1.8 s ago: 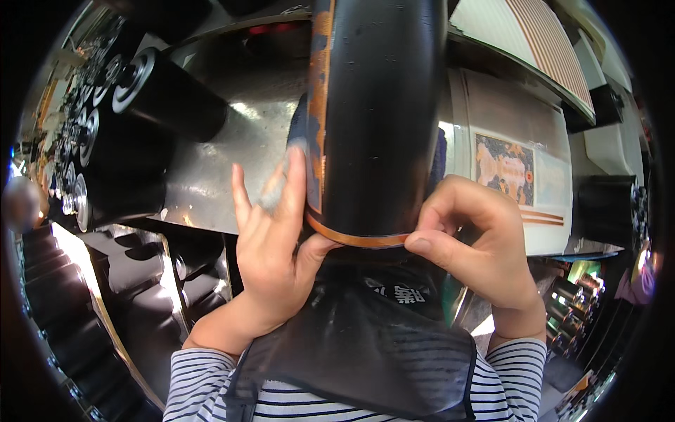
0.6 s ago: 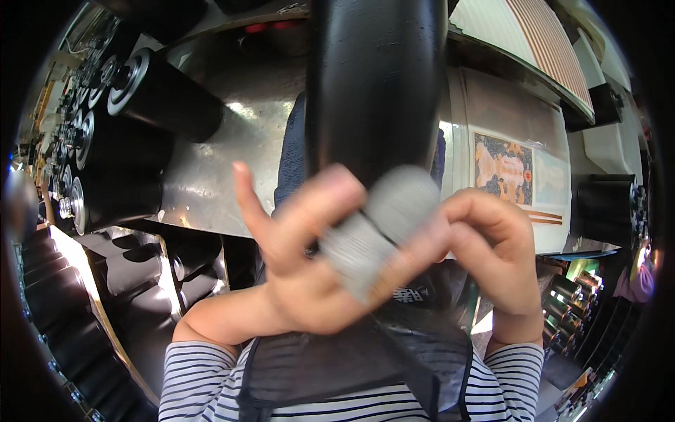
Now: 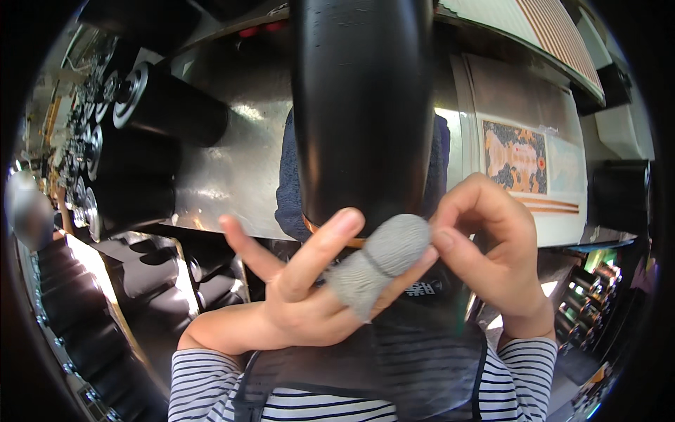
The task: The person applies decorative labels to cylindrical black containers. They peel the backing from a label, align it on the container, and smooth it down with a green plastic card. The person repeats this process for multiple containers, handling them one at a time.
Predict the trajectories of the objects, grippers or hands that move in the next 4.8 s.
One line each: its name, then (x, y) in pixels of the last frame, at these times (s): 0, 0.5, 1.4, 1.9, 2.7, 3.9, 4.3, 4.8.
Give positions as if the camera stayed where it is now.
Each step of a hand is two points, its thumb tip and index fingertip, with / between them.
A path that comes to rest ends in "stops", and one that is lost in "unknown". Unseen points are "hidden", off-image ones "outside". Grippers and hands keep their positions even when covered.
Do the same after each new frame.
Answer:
black cylindrical bottle: (364, 111) (365, 101) (363, 106) (357, 114) (350, 108) (320, 162) (512, 386) outside
green plastic card: hidden (488, 294) (398, 267) (426, 256) (429, 267) (376, 14) (497, 409) outside
thin gold trim strip: (353, 243) (356, 241) (350, 239) (360, 243) (361, 242) (369, 264) hidden hidden
left hand: (364, 267)/(399, 259) (393, 225)/(296, 81) (377, 219)/(298, 80) (359, 212)/(295, 65) (374, 214)/(273, 83) (255, 313)/(288, 212) unknown
right hand: (431, 235)/(439, 228) (449, 209)/(450, 209) (408, 262)/(418, 233) (434, 241)/(441, 215) (438, 264)/(444, 233) outside (527, 396)/(524, 390) outside

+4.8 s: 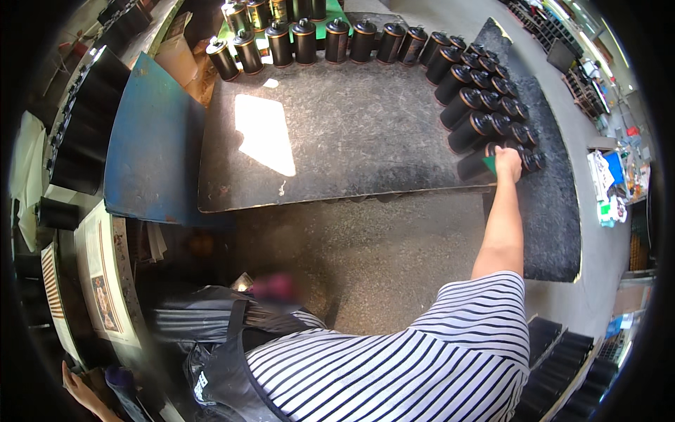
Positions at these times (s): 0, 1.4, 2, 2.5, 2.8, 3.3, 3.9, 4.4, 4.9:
black cylindrical bottle: hidden (60, 216) (124, 419) (117, 407) (116, 402) (112, 399) (111, 392) stops
green plastic card: (489, 164) (44, 216) (116, 275) (93, 263) (81, 284) (59, 335) (79, 399) (85, 394) (91, 397)
decorative dragon label: (104, 304) (104, 304) (112, 298) (111, 290) (111, 275) (69, 349) (107, 416) (104, 407) (107, 395)
left hand: (67, 369)/(60, 358) (117, 412)/(101, 402) outside/(115, 416) (101, 415)/(112, 414) (103, 414)/(110, 411) (104, 415)/(106, 413) unknown
right hand: (497, 148)/(503, 155) (31, 225)/(33, 208) (103, 278)/(100, 277) (88, 278)/(82, 276) (91, 270)/(81, 268) (53, 332)/(52, 330) (82, 403)/(84, 399) (83, 393)/(81, 387) (105, 394)/(104, 389)

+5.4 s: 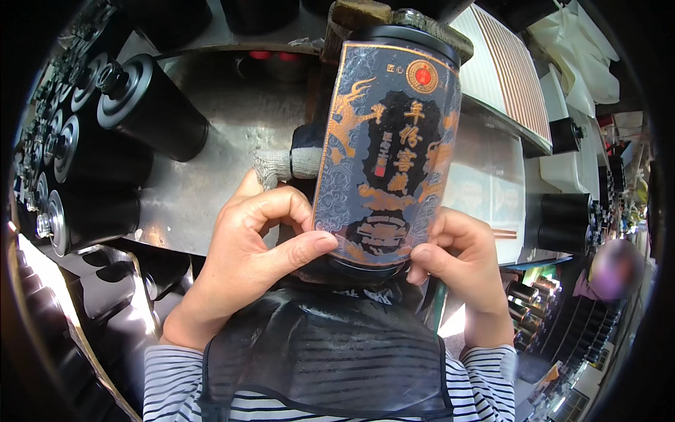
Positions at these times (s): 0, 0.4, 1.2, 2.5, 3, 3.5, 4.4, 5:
green plastic card: (451, 221) (438, 237) (440, 246) (448, 276) (442, 266) (513, 165) (386, 182) (413, 55)
decorative dragon label: (388, 155) (394, 153) (397, 155) (391, 154) (388, 157) (419, 159) (418, 149) (400, 169)
left hand: (325, 236)/(311, 226) (376, 148)/(353, 56) (383, 154)/(349, 61) (350, 249)/(334, 95) (332, 277)/(332, 106) (373, 290)/(337, 127) (278, 242)/(286, 166) (342, 255)/(319, 157)
right hand: (416, 242)/(424, 241) (417, 192)/(458, 98) (421, 206)/(449, 101) (419, 276)/(456, 116) (419, 274)/(437, 116) (527, 147)/(522, 125) (414, 256)/(405, 245) (451, 139)/(444, 125)

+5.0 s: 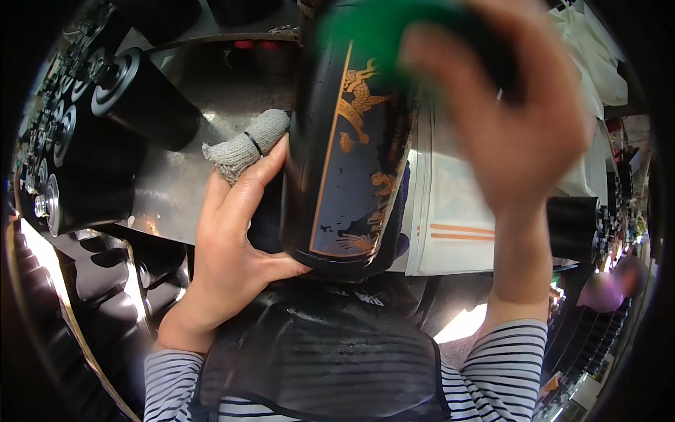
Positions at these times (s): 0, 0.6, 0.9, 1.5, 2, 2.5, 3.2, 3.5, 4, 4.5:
black cylindrical bottle: (353, 142) (358, 133) (355, 136) (350, 137) (349, 132) (352, 136) (350, 128) (357, 132) stops
green plastic card: (385, 32) (327, 333) (323, 226) (481, 15) (336, 283) (426, 93) (327, 307) (319, 319) (370, 327) hidden
decorative dragon label: (364, 148) (361, 136) (358, 131) (351, 136) (348, 134) (348, 138) (359, 132) (392, 138) stops
thin gold trim strip: (462, 237) (462, 237) (462, 237) (462, 237) (462, 237) (462, 237) (462, 237) (462, 237) (462, 237) (476, 243)
left hand: (317, 247)/(289, 141) (320, 244)/(282, 132) (322, 237)/(289, 131) (334, 233)/(289, 129) (325, 239)/(299, 137) (315, 238)/(302, 143) (329, 253)/(284, 128) (313, 292)/(282, 153) (183, 255)/(210, 154) (355, 329)/(382, 317)
right hand: (431, 119)/(425, 106) (374, 166)/(377, 139) (383, 230)/(365, 228) (443, 88)/(438, 75) (388, 267)/(386, 272) (421, 137)/(436, 115) (387, 235)/(373, 227) (378, 273)/(365, 289) (391, 316)/(391, 295) (436, 276)/(437, 263)

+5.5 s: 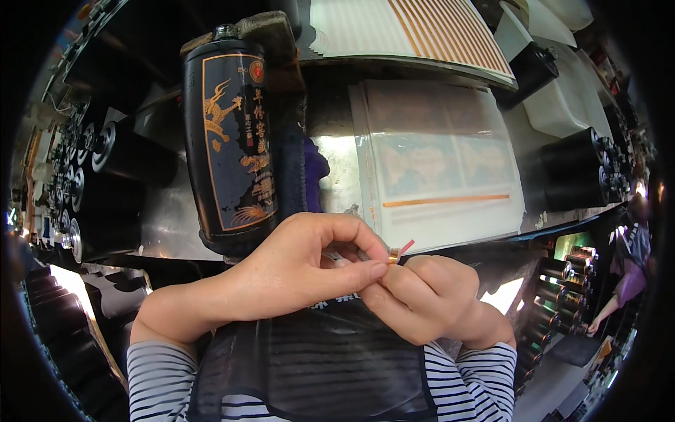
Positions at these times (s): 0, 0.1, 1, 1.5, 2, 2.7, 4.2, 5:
black cylindrical bottle: (232, 142) (232, 142) (232, 142) (232, 142) (232, 142) (218, 130) (247, 134) (234, 124)
green plastic card: hidden hidden (438, 307) (312, 98) (296, 76) (298, 77) (326, 75) (348, 90)
decorative dragon label: (238, 142) (238, 142) (238, 142) (238, 142) (238, 142) (233, 133) hidden (232, 128)
thin gold trim strip: (395, 255) (389, 260) (296, 249) (214, 68) (225, 58) (223, 62) (236, 58) (226, 57)
left hand: (379, 263)/(382, 263) (374, 266)/(376, 260) (231, 180)/(298, 241) (179, 84)/(181, 96) (202, 75)/(191, 88) (192, 58)/(207, 45) (232, 131)/(239, 54) (218, 121)/(181, 69)
right hand: (382, 278)/(370, 271) (378, 290)/(356, 283) (358, 237)/(335, 224) (257, 56)/(271, 55) (263, 55)/(278, 51) (266, 60)/(286, 49) (283, 25)/(293, 47) (296, 45)/(309, 56)

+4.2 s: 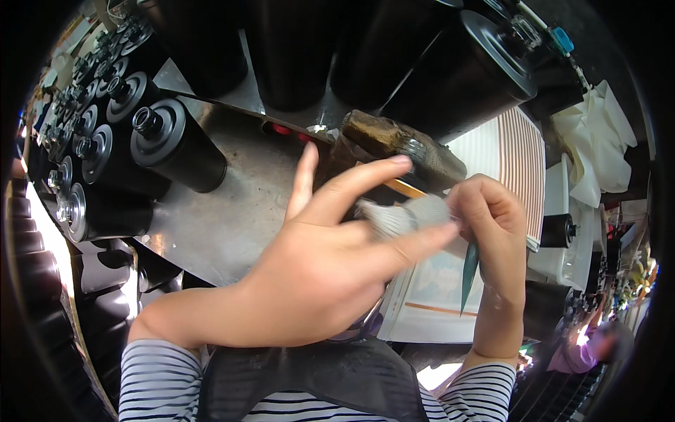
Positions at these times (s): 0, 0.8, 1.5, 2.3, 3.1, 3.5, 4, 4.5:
black cylindrical bottle: (364, 248) (374, 253) (365, 251) (363, 253) (366, 257) (366, 257) (370, 274) (362, 253)
green plastic card: (469, 274) (470, 286) (466, 285) (466, 286) (468, 289) (471, 287) (459, 284) (444, 281)
decorative dragon label: hidden (372, 257) (365, 253) (342, 237) hidden hidden hidden hidden
thin gold trim strip: (409, 190) (406, 190) (403, 186) (401, 187) (407, 190) (456, 215) (434, 203) (386, 183)
left hand: (373, 263)/(427, 210) (393, 283)/(340, 146) (394, 295)/(349, 161) (371, 269)/(344, 166) (366, 266)/(354, 167) (392, 270)/(432, 201) (347, 252)/(414, 210) (377, 253)/(343, 159)
right hand: (462, 189)/(450, 207) (457, 214)/(454, 221) (454, 212)/(452, 216) (453, 215)/(455, 217) (457, 217)/(459, 222) (473, 211)/(460, 218) (456, 208)/(446, 210) (430, 199)/(434, 205)

